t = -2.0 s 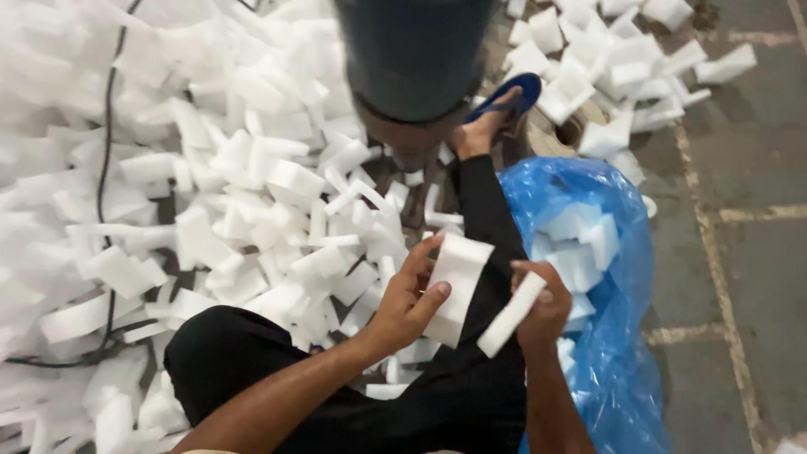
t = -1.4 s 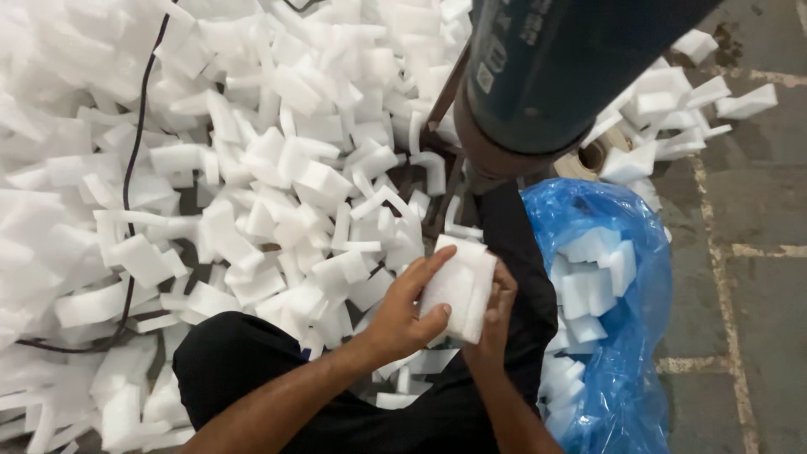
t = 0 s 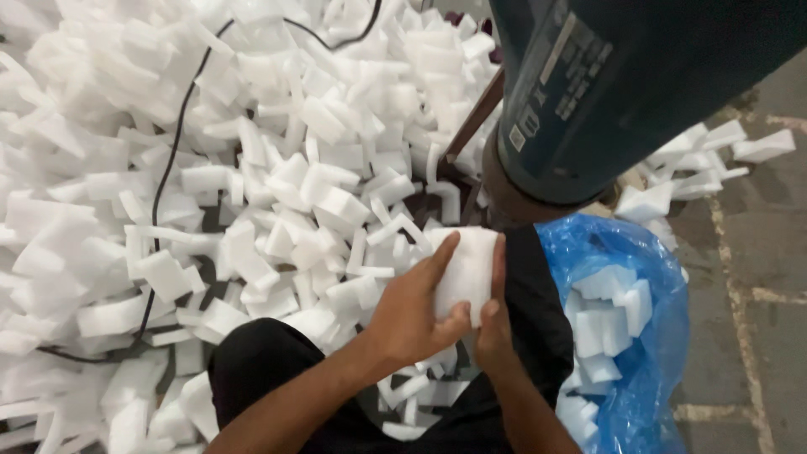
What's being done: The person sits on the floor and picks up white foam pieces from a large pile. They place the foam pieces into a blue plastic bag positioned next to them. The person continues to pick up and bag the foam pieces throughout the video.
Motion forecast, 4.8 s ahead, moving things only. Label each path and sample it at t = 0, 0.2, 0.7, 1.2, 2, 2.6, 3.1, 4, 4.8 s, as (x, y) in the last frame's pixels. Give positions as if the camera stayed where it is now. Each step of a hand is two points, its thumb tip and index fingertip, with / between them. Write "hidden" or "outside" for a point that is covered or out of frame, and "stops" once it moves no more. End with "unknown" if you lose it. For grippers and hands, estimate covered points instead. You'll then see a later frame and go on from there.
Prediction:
white L-shaped foam piece: (459, 274) (465, 321) (459, 308) (461, 198) (599, 246) hidden hidden hidden hidden
flat white foam square: (487, 275) (490, 324) (488, 316) (502, 222) (618, 247) hidden hidden hidden hidden
white L-shaped foam piece: hidden hidden hidden hidden hidden (468, 317) (454, 322) (466, 321) (445, 298)
flat white foam square: hidden hidden hidden hidden hidden hidden hidden (582, 338) (476, 295)
left hand: (461, 310)/(449, 235) (453, 351)/(459, 278) (459, 321)/(445, 258) (451, 180)/(431, 131) (425, 322)/(424, 298) (459, 342)/(473, 292) (449, 342)/(455, 288) (462, 339)/(462, 287) (428, 292)/(438, 257)
right hand: (497, 303)/(499, 246) (465, 381)/(508, 284) (490, 355)/(493, 283) (534, 215)/(496, 191) (619, 292)/(603, 293) (572, 350)/(591, 337) (608, 311)/(607, 305) (572, 338)/(598, 332) (493, 327)/(486, 273)

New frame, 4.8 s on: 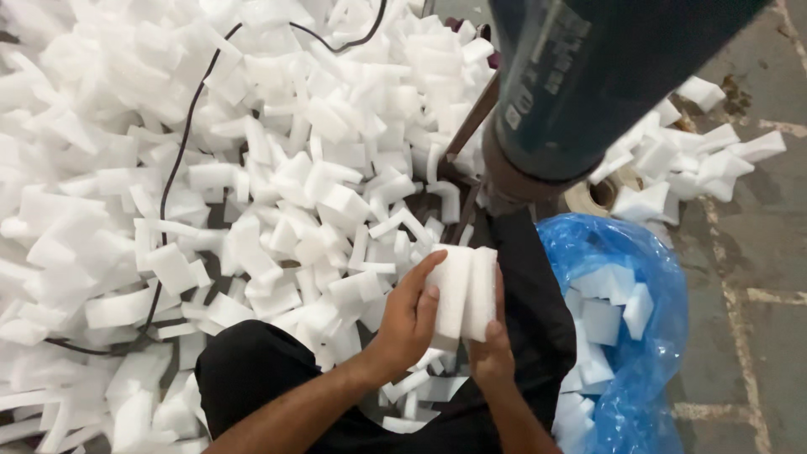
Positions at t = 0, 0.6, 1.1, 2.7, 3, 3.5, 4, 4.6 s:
white L-shaped foam piece: (450, 293) (455, 243) (461, 309) (620, 151) hidden hidden hidden hidden
flat white foam square: (480, 293) (494, 255) (487, 313) (637, 155) hidden hidden hidden hidden
white L-shaped foam piece: hidden hidden hidden hidden hidden (486, 297) (436, 287) (448, 226)
flat white foam square: hidden hidden hidden hidden (550, 307) (559, 335) (463, 293) (494, 238)
left hand: (434, 287)/(444, 254) (436, 222)/(446, 185) (440, 311)/(450, 264) (414, 290)/(412, 256) (415, 303)/(417, 270) (464, 307)/(478, 279) (424, 301)/(421, 262) (431, 213)/(437, 168)
right hand: (498, 323)/(490, 272) (505, 266)/(487, 247) (446, 362)/(502, 274) (650, 225)/(642, 220) (533, 324)/(571, 301) (594, 331)/(584, 308) (484, 309)/(475, 262) (511, 239)/(495, 222)

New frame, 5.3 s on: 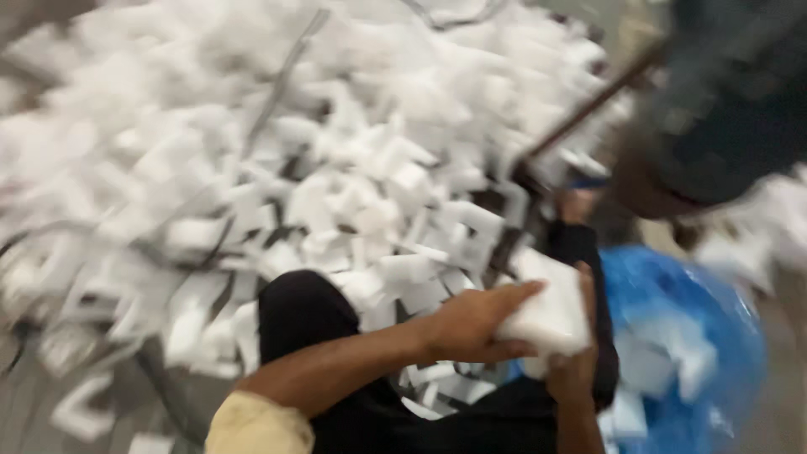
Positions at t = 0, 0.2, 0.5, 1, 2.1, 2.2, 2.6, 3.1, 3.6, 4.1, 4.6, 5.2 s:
white L-shaped foam piece: (545, 305) (541, 305) (523, 233) (525, 252) hidden hidden hidden hidden hidden hidden hidden hidden
flat white foam square: (570, 309) (561, 318) (563, 252) (547, 266) hidden hidden hidden hidden hidden hidden hidden hidden
white L-shaped foam piece: hidden hidden hidden hidden hidden hidden (520, 296) (502, 309) (517, 288) (535, 264) (538, 266) (511, 297)
flat white foam square: hidden hidden hidden hidden hidden hidden (621, 362) (521, 336) (536, 299) (560, 264) (560, 274) (536, 313)
left hand: (532, 355)/(540, 279) (529, 306)/(538, 252) (518, 224)/(520, 178) (518, 247)/(520, 209) (451, 293)/(449, 291) (460, 297)/(458, 293) (510, 307)/(513, 258) (478, 299)/(498, 283) (509, 300)/(512, 254) (525, 250)/(531, 208) (522, 292)/(530, 237) (507, 294)/(510, 252)
right hand: (544, 356)/(581, 280) (552, 348)/(565, 286) (582, 256)/(546, 230) (538, 299)/(561, 251) (570, 387)/(594, 381) (565, 391)/(593, 380) (612, 370)/(633, 371) (556, 315)/(554, 291) (544, 332)/(547, 280) (577, 293)/(551, 271) (554, 309)/(563, 251) (530, 353)/(548, 278)

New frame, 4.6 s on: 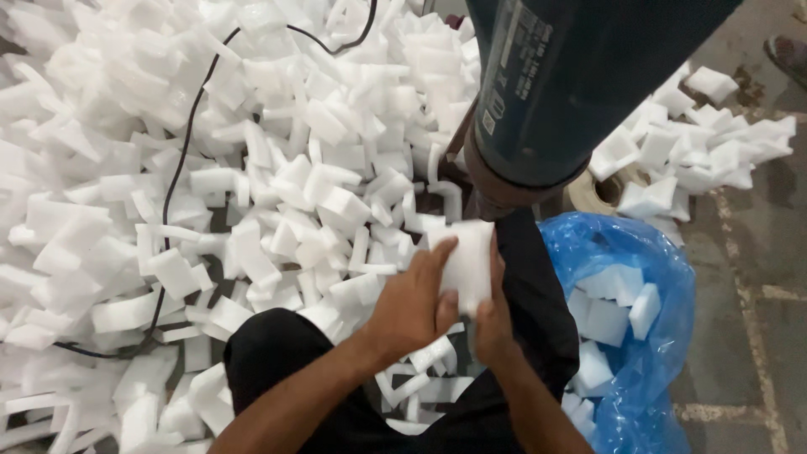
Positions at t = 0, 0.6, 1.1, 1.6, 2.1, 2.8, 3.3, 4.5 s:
white L-shaped foam piece: (464, 265) (446, 301) (448, 205) (451, 268) hidden hidden hidden hidden
flat white foam square: (485, 267) (472, 311) (484, 229) (472, 276) hidden hidden hidden hidden
white L-shaped foam piece: hidden hidden hidden hidden hidden (446, 292) (443, 314) (438, 288)
flat white foam square: hidden hidden hidden hidden (581, 340) (581, 340) (576, 353) (474, 270)
left hand: (451, 295)/(447, 239) (438, 301)/(433, 258) (427, 186)/(421, 153) (446, 265)/(440, 234) (434, 282)/(446, 258) (430, 309)/(449, 269) (436, 335)/(442, 305) (414, 272)/(428, 235)
right hand: (487, 303)/(489, 244) (473, 352)/(482, 272) (514, 223)/(480, 202) (446, 311)/(482, 255) (624, 291)/(623, 287) (619, 324)/(632, 321) (568, 349)/(604, 345) (501, 294)/(483, 249)

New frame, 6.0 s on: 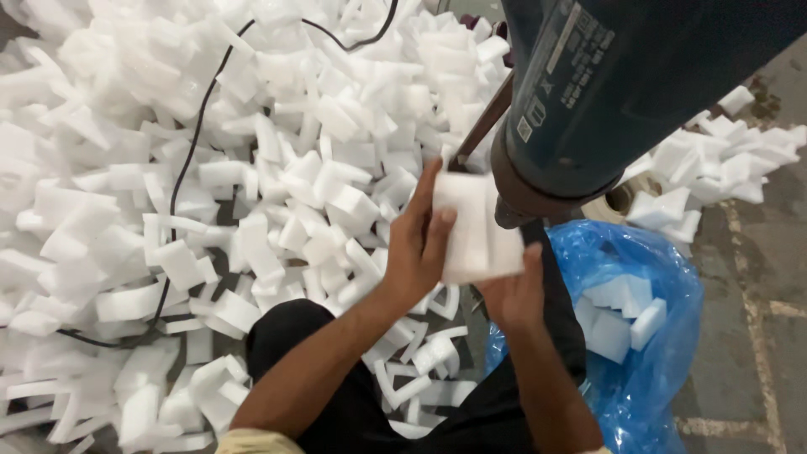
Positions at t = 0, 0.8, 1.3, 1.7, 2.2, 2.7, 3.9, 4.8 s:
white L-shaped foam piece: (464, 227) (467, 310) (496, 348) (484, 302) (491, 246) (471, 362) hidden hidden
flat white foam square: (504, 246) (485, 320) (486, 381) (483, 339) (486, 290) (482, 396) hidden hidden
left hand: (448, 209)/(433, 161) (461, 307)/(455, 269) (475, 338)/(472, 285) (458, 280)/(455, 240) (459, 212)/(467, 181) (462, 339)/(458, 308) (446, 324)/(467, 289) (455, 312)/(462, 272)
right hand: (538, 246)/(494, 222) (458, 347)/(499, 293) (498, 355)/(505, 334) (499, 307)/(499, 287) (511, 253)/(514, 227) (485, 364)/(485, 351) (522, 419)/(537, 393) (546, 314)/(547, 288)

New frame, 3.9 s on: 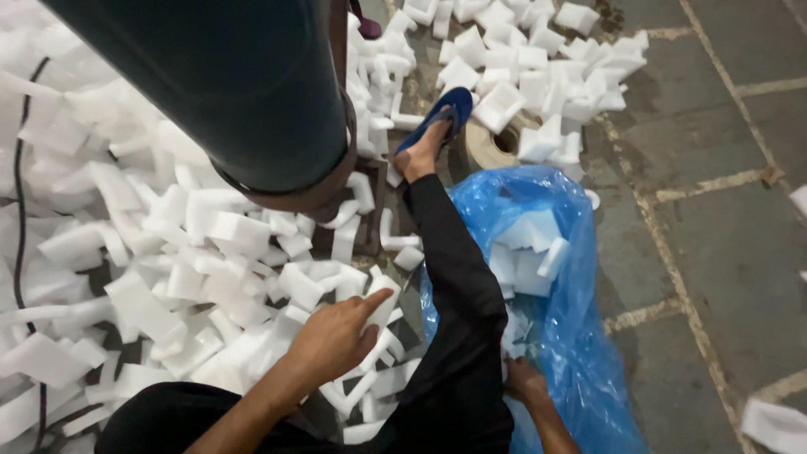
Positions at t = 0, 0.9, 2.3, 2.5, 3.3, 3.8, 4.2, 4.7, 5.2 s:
white L-shaped foam piece: (381, 298) (386, 308) (371, 278) (369, 310) (342, 228) (351, 263) (448, 272) hidden hidden
flat white foam square: hidden (440, 325) (396, 274) (395, 307) (388, 238) (373, 263) (469, 275) hidden hidden
white L-shaped foam piece: hidden hidden hidden hidden hidden hidden hidden (334, 283) (385, 315)
flat white foam square: (552, 259) (552, 259) (552, 259) (552, 259) (552, 259) (552, 259) (552, 259) (552, 259) (582, 244)
left hand: (373, 329)/(386, 287) (368, 319)/(367, 275) (357, 309)/(346, 255) (355, 331)/(350, 277) (303, 216)/(278, 172) (335, 270)/(310, 225) (373, 284)/(369, 265) (355, 307)/(329, 284) (395, 339)/(392, 313)
right hand: (496, 381)/(504, 351) (465, 289)/(457, 264) (405, 311)/(408, 242) (379, 370)/(403, 267) (426, 220)/(382, 206) (377, 303)/(393, 242) (494, 260)/(488, 266) (522, 286)/(528, 278) (579, 260)/(590, 254)

